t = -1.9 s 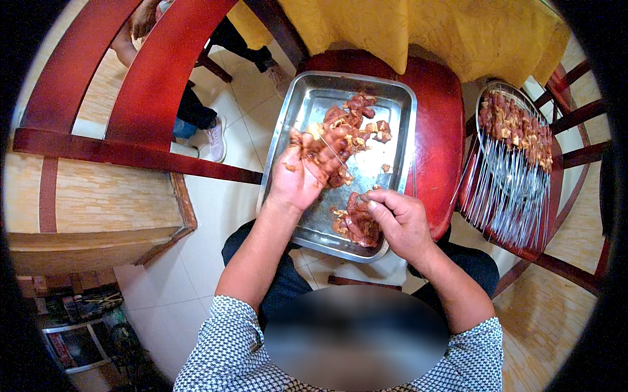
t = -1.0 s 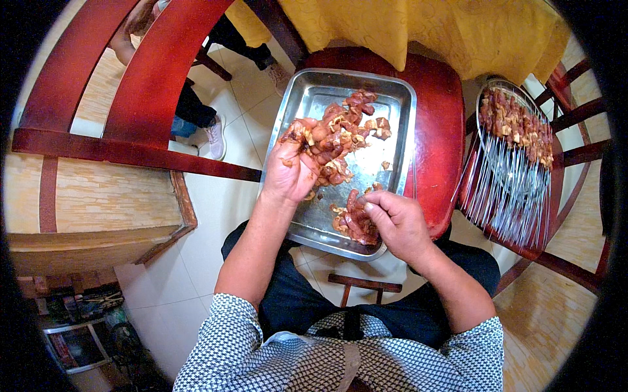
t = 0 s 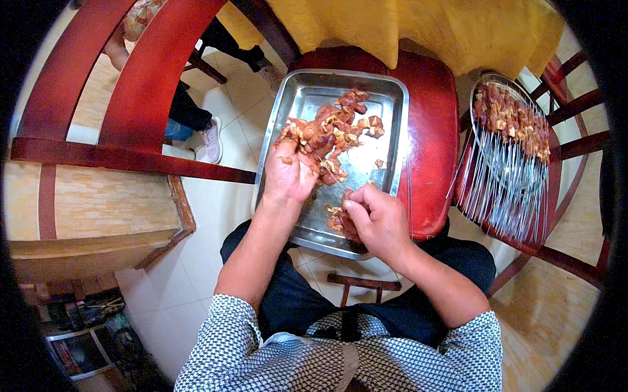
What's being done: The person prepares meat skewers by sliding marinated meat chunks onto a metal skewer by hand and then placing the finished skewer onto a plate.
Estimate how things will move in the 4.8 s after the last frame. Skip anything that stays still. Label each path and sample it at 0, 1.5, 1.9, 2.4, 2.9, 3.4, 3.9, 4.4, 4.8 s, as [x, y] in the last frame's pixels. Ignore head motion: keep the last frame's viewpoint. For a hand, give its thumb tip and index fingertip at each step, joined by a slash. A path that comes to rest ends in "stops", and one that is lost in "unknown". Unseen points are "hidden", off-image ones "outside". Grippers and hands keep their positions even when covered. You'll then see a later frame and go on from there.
metal skewer threaded with meat: [335, 189] [379, 156] [378, 157] [363, 173] [350, 189] [349, 190] [346, 186] [344, 181] [361, 166]
pale fatty meat chunk: [301, 142] [373, 147] [372, 147] [357, 161] [344, 177] [342, 179] [340, 178] [337, 168] [353, 151]
red marinated meat chunk: hidden hidden hidden [292, 148] [286, 134] [289, 136] [292, 137] [304, 136] [343, 138]
left hand: [291, 123]/[300, 126] [323, 178]/[319, 168] [325, 176]/[320, 169] [297, 138]/[303, 136] [283, 125]/[295, 124] [287, 127]/[299, 130] [289, 129]/[300, 130] [298, 129]/[313, 130] [316, 156]/[320, 147]
right hand: [351, 204]/[354, 203] [391, 179]/[396, 182] [389, 178]/[392, 181] [378, 191]/[381, 192] [365, 205]/[369, 207] [365, 203]/[364, 205] [356, 202]/[357, 202] [354, 193]/[360, 195] [370, 178]/[376, 179]

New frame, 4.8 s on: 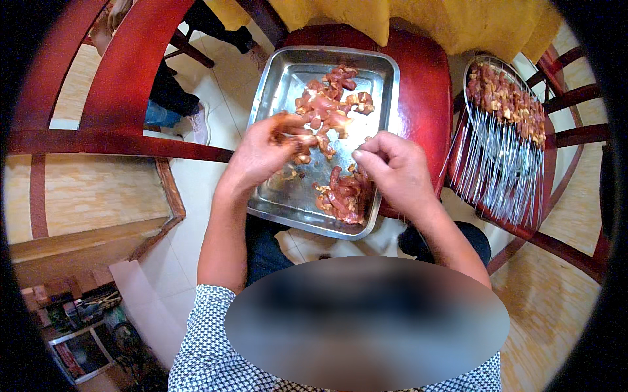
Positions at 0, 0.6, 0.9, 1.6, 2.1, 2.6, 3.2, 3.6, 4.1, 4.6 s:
metal skewer threaded with meat: [348, 142] [366, 139] [370, 144] [347, 160] [370, 143] [377, 135] [374, 137] [367, 140] [362, 140] [345, 162]
pale fatty meat chunk: [339, 126] [362, 127] [363, 132] [340, 150] [364, 131] [371, 120] [369, 124] [362, 128] [355, 128] [338, 152]
red marinated meat chunk: [329, 114] [346, 108] [348, 111] [322, 133] [349, 110] [360, 102] [356, 105] [349, 109] [343, 110] [321, 135]
marinated meat chunk with fat: hidden hidden hidden hidden hidden hidden hidden [283, 119] [282, 123] [271, 108]
left hand: [302, 133]/[305, 125] [322, 150]/[322, 145] [283, 114]/[291, 112] [279, 109]/[287, 109] [287, 132]/[294, 127] [303, 91]/[303, 84] [290, 122]/[282, 120] [289, 113]/[291, 112] [289, 128]/[292, 133] [266, 102]/[278, 94]
right hand: [358, 154]/[365, 156] [379, 157]/[383, 161] [381, 161]/[385, 165] [362, 179]/[367, 181] [383, 159]/[387, 160] [390, 151]/[395, 151] [387, 156]/[393, 157] [381, 159]/[387, 158] [375, 160]/[380, 158] [363, 179]/[366, 179]

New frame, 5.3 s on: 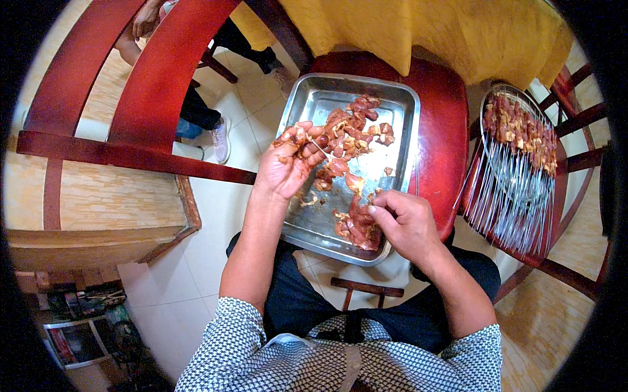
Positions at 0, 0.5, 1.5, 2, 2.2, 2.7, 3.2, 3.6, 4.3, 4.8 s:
marinated meat chunk with fat: [299, 136] [304, 138] [320, 144] [320, 148] [317, 149] hidden hidden hidden [337, 163] [341, 166]
left hand: [298, 133]/[306, 124] [306, 136]/[313, 128] [321, 139]/[333, 139] [301, 130]/[313, 124] [305, 124]/[315, 121] [302, 129]/[312, 130] [319, 137]/[329, 136] [303, 129]/[330, 115] [299, 123]/[308, 123] [306, 127]/[316, 128]
right hand: [376, 208]/[380, 209] [374, 209]/[378, 209] [367, 197]/[368, 198] [375, 201]/[370, 205] [375, 203]/[374, 206] [371, 206]/[376, 209] [370, 202]/[373, 204] [374, 205]/[378, 208] [376, 208]/[379, 210] [377, 211]/[386, 213]

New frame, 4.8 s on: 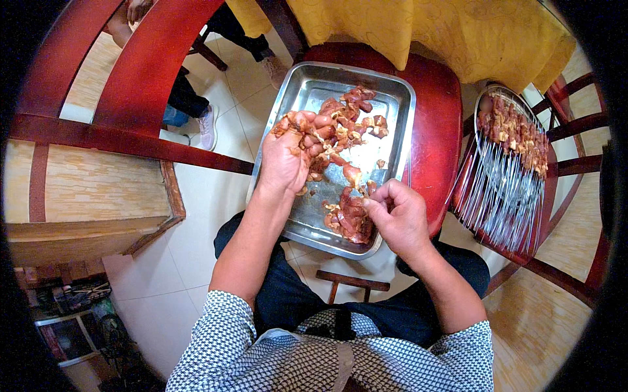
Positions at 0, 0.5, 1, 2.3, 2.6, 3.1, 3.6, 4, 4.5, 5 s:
metal skewer threaded with meat: [357, 186] [354, 183] [356, 179] [358, 180] [358, 180] [358, 181] [363, 175] stops
pale fatty meat chunk: [351, 174] [348, 170] [350, 166] [352, 167] [353, 168] [353, 170] [355, 161] stops
small marinated meat chunk: [293, 122] [299, 127] [307, 128] [315, 134] hidden hidden hidden hidden hidden hidden
left hand: [300, 115]/[310, 116] [301, 121]/[313, 122] [303, 120]/[324, 118] [314, 121]/[340, 125] [298, 119]/[320, 115] [306, 118]/[320, 118] [318, 124]/[345, 124] [327, 137]/[342, 128] [334, 141]/[347, 134] [326, 135]/[340, 129]
right hand: [370, 203]/[378, 206] [367, 199]/[377, 201] [368, 196]/[378, 198] [370, 196]/[379, 197] [368, 197]/[378, 198] [370, 197]/[378, 199] [367, 188]/[372, 191] [366, 188]/[370, 190] stops

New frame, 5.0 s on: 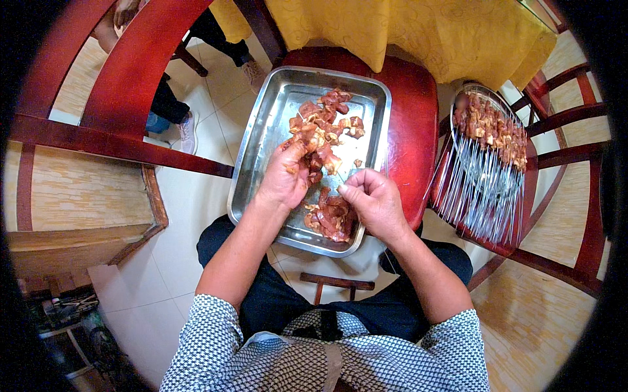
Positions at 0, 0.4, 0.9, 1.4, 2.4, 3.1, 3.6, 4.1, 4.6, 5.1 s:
metal skewer threaded with meat: [339, 174] [341, 172] [341, 170] [340, 171] [334, 169] [341, 167] [431, 153] [499, 170] [480, 165] hidden
pale fatty meat chunk: [332, 163] [333, 159] [336, 158] [335, 159] hidden hidden [429, 130] hidden hidden hidden
left hand: [304, 137]/[318, 131] [310, 148]/[321, 144] [328, 154]/[336, 150] [327, 157]/[332, 152] [317, 148]/[323, 145] [317, 154]/[324, 156] [296, 148]/[298, 151] [294, 140]/[298, 143] [286, 139]/[291, 143] [282, 141]/[287, 143]
right hand: [340, 188]/[346, 189] [344, 184]/[347, 186] [345, 182]/[348, 184] [344, 182]/[346, 185] [351, 190]/[353, 193] [358, 186]/[353, 188] [434, 183]/[428, 185] [496, 179]/[494, 181] [470, 186]/[475, 188] [390, 151]/[400, 153]

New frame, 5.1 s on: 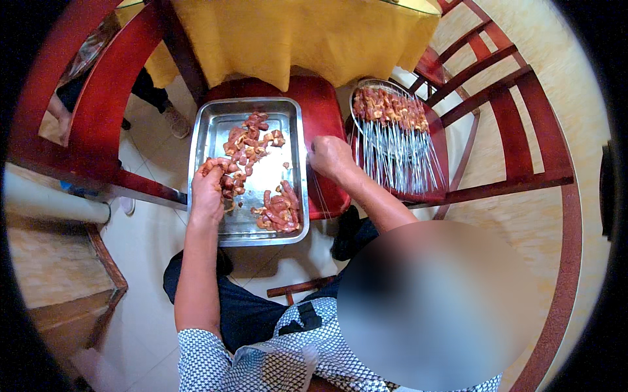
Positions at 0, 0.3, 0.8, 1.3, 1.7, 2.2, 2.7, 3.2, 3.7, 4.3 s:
bare metal skewer: [315, 176] [315, 176] [315, 176] [315, 173] [315, 173] [321, 150] [360, 157] [381, 154] [407, 152] [335, 137]
left hand: [223, 162]/[228, 162] [221, 164]/[225, 164] [220, 164]/[226, 164] [225, 164]/[230, 164] [227, 165]/[231, 164] [226, 162]/[231, 162] [227, 161]/[234, 164] [226, 158]/[229, 163] [225, 168]/[228, 167] [258, 141]/[258, 132]
right hand: [310, 150]/[319, 150] [307, 156]/[316, 156] [307, 158]/[315, 159] [315, 162]/[321, 163] [313, 163]/[317, 161] [323, 154]/[325, 160] [359, 132]/[349, 123] [416, 143]/[400, 120] [426, 129]/[409, 145] [336, 139]/[320, 150]

